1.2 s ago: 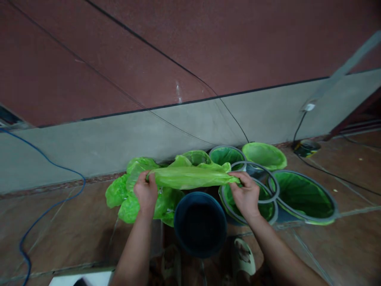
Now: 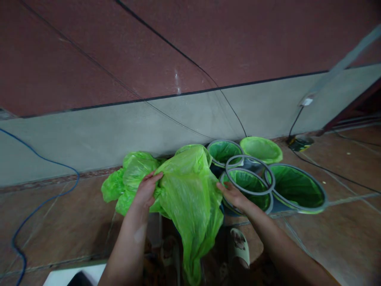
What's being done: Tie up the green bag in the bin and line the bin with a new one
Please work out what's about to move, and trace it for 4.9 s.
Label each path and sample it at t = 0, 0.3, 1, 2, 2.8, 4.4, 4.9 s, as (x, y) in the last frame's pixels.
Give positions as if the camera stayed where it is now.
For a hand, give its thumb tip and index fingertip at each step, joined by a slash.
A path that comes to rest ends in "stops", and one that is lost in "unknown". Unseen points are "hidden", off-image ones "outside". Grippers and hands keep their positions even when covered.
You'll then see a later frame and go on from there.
new green bin liner: (189, 199) (183, 191) (188, 173) (190, 163) (192, 169) (199, 174) (203, 177)
left hand: (165, 174)/(162, 171) (163, 175)/(163, 172) (155, 172)/(154, 171) (162, 174)/(164, 171) (179, 176)/(180, 172) (153, 179)/(151, 174) (164, 173)/(163, 171)
right hand: (217, 183)/(221, 184) (206, 192)/(203, 197) (236, 165)/(229, 168) (229, 170)/(217, 170) (209, 189)/(210, 192) (247, 164)/(247, 164) (248, 164)/(247, 166)

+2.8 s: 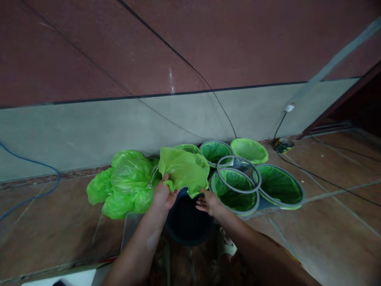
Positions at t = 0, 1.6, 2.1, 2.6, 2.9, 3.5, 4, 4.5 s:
new green bin liner: (185, 169) (192, 174) (196, 177) (190, 174) (185, 177) (168, 178) (184, 176) (167, 186)
left hand: (172, 176)/(173, 171) (145, 179)/(142, 174) (157, 173)/(156, 171) (142, 176)/(142, 174) (128, 180)/(130, 174) (194, 191)/(198, 185) (181, 183)/(179, 183) (119, 176)/(107, 179)
right hand: (202, 188)/(202, 192) (237, 164)/(237, 164) (238, 164)/(237, 166) unknown

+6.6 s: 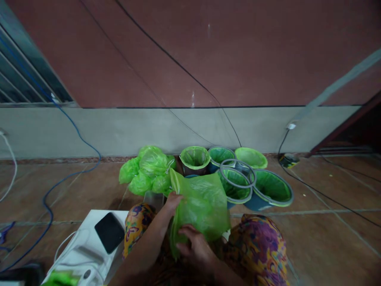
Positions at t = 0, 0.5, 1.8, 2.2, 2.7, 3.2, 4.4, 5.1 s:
new green bin liner: (201, 207) (181, 196) (211, 189) (217, 188) (217, 187) (209, 187) (224, 225) (239, 231)
left hand: (186, 196)/(186, 196) (154, 196)/(153, 192) (162, 183)/(158, 174) (163, 180)/(165, 175) (170, 183)/(170, 168) (163, 181)/(167, 176) (184, 201)/(185, 200) (209, 207)/(206, 199)
right hand: (183, 242)/(179, 234) (216, 188)/(208, 191) (256, 186)/(252, 182) (276, 184)/(277, 170) (270, 199)/(263, 178) (256, 197)/(251, 191) (275, 212)/(273, 208) (283, 213)/(268, 213)

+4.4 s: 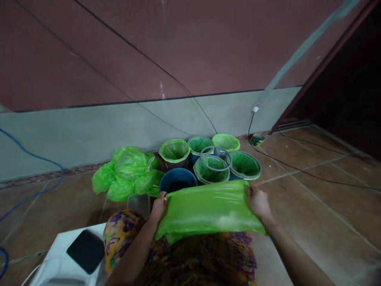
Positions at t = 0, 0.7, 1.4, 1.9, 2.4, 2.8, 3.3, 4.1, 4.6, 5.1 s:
new green bin liner: (207, 210) (220, 211) (236, 211) (256, 215) (256, 215) (251, 215) (239, 211) (219, 198) (183, 182) (167, 185)
left hand: (168, 197)/(169, 196) (192, 197)/(189, 190) (235, 209)/(228, 191) (223, 212)/(218, 197) (217, 206)/(219, 207) (210, 207)/(210, 204) (196, 199)/(195, 198) (168, 190)/(165, 191) (145, 179)/(141, 185) (162, 183)/(166, 180)
right hand: (247, 187)/(245, 184) (252, 187)/(242, 189) (260, 199)/(260, 202) (288, 207)/(289, 214) (288, 209)/(289, 218) (289, 212)/(286, 217) (281, 212)/(282, 212) (267, 192)/(264, 197) (225, 177)/(223, 181) (181, 186)/(180, 186)

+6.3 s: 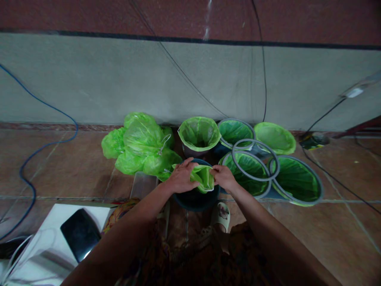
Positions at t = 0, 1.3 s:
new green bin liner: (202, 178) (201, 188)
left hand: (197, 184)/(199, 167) (189, 169)/(187, 171)
right hand: (209, 171)/(208, 174) (218, 180)/(219, 159)

